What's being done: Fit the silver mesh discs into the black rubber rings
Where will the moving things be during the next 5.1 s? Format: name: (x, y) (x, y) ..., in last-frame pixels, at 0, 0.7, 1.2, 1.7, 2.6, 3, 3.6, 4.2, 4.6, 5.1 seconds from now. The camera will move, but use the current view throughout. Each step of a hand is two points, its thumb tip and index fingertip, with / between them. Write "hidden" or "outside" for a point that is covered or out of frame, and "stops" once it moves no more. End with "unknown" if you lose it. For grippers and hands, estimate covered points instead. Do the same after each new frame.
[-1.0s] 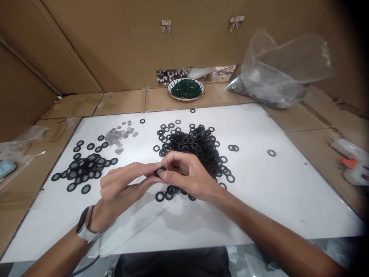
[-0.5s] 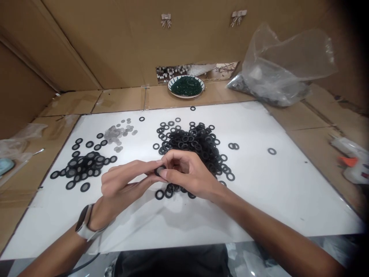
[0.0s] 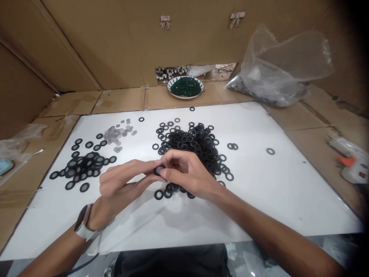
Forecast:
black rubber ring with mesh disc: (160, 170) (151, 159) hidden hidden hidden hidden hidden hidden hidden hidden
black rubber ring: hidden hidden hidden hidden hidden hidden (153, 151) (160, 157) (158, 155) (160, 149)
silver mesh disc: hidden hidden hidden hidden hidden hidden hidden (140, 129) (137, 131) (165, 150)
left hand: (158, 174)/(162, 162) (152, 167)/(155, 152) (92, 166)/(93, 158) (140, 163)/(142, 153) (163, 163)/(164, 166) (161, 159)/(161, 163) (152, 151)/(153, 151) (159, 157)/(161, 159) (157, 154)/(158, 155) (156, 150)/(158, 146)
right hand: (153, 177)/(161, 172) (159, 166)/(164, 157) unknown

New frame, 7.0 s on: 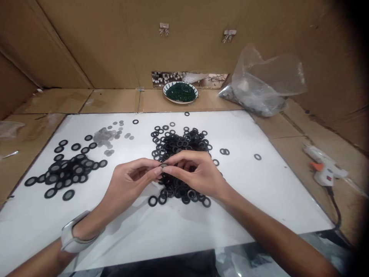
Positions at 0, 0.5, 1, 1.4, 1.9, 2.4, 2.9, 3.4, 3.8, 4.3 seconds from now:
black rubber ring: (163, 165) (163, 169) (163, 171) (166, 173) (163, 170) (162, 166) (162, 169) (162, 169) (163, 175) (161, 168)
left hand: (162, 170)/(160, 170) (161, 169)/(162, 172) (163, 171)/(163, 172) (159, 176)/(165, 173) (159, 174)/(161, 172) (158, 167)/(159, 169) (158, 168)/(159, 171) (158, 169)/(158, 171) (158, 180)/(160, 178) (157, 169)/(156, 171)
right hand: (163, 168)/(163, 167) (165, 168)/(167, 170) (168, 172)/(168, 173) (170, 173)/(169, 173) (167, 174)/(164, 173) (161, 172)/(164, 169) (164, 171)/(167, 173) (163, 172)/(166, 173) (166, 175)/(164, 177) (160, 174)/(163, 170)

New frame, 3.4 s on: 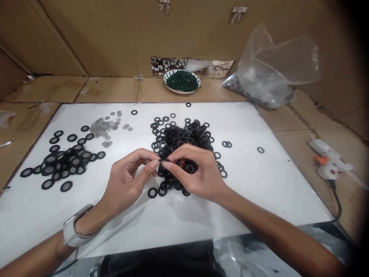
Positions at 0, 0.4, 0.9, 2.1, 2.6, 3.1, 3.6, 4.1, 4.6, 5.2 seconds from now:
black rubber ring: (162, 161) (163, 167) (161, 160) (163, 161) (163, 166) (162, 165) (163, 165) (163, 166) (164, 168) (163, 170)
left hand: (158, 161)/(158, 163) (158, 172)/(160, 170) (157, 161)/(156, 163) (157, 163)/(158, 164) (156, 170)/(157, 171) (158, 168)/(158, 170) (158, 167)/(158, 171) (158, 167)/(157, 172) (162, 173)/(170, 160) (161, 173)/(171, 162)
right hand: (164, 164)/(167, 165) (166, 167)/(164, 169) (160, 166)/(163, 162) (168, 164)/(170, 166) (165, 170)/(165, 169) (163, 170)/(168, 168) (167, 167)/(171, 171) (164, 168)/(170, 171) (163, 170)/(167, 170) (159, 173)/(163, 168)

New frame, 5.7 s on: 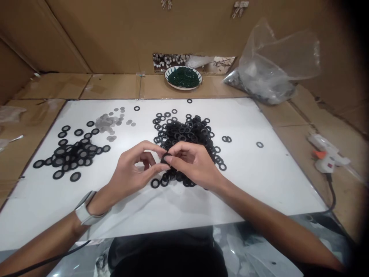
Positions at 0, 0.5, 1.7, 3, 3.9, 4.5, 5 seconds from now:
black rubber ring: (166, 159) (166, 155) (168, 156) (167, 157) (134, 136) (81, 130) hidden
left hand: (166, 164)/(164, 154) (161, 156)/(160, 158) (162, 157)/(162, 160) (163, 158)/(162, 160) (141, 133)/(140, 137) (87, 134)/(87, 134) (71, 143)/(64, 150)

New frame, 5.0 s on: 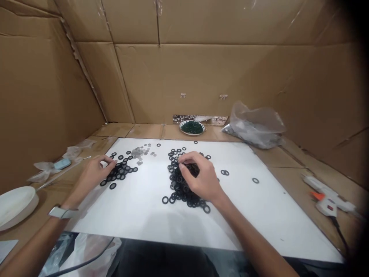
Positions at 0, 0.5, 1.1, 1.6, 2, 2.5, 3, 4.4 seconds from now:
black rubber ring: hidden hidden (166, 168) (168, 178) stops
left hand: (120, 161)/(114, 165) (163, 163)/(160, 167) (164, 170)/(165, 170) (170, 179)/(170, 180) (170, 179)/(171, 180) (170, 177)/(171, 178) stops
right hand: (182, 163)/(179, 161) (174, 177)/(173, 176) (163, 156)/(165, 159) (143, 150)/(145, 147) (143, 152)/(145, 149) (142, 151)/(144, 149) (141, 149)/(143, 147) (141, 156)/(143, 152)

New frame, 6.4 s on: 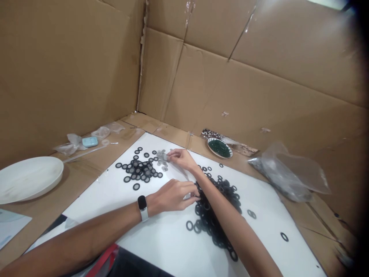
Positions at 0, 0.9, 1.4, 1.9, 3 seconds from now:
black rubber ring: (198, 197) (196, 198) (196, 195) (198, 197) (204, 206)
left hand: (198, 197)/(196, 197) (198, 201)/(196, 200) (197, 197)/(196, 197) (200, 199)/(196, 199) (201, 208)/(198, 211)

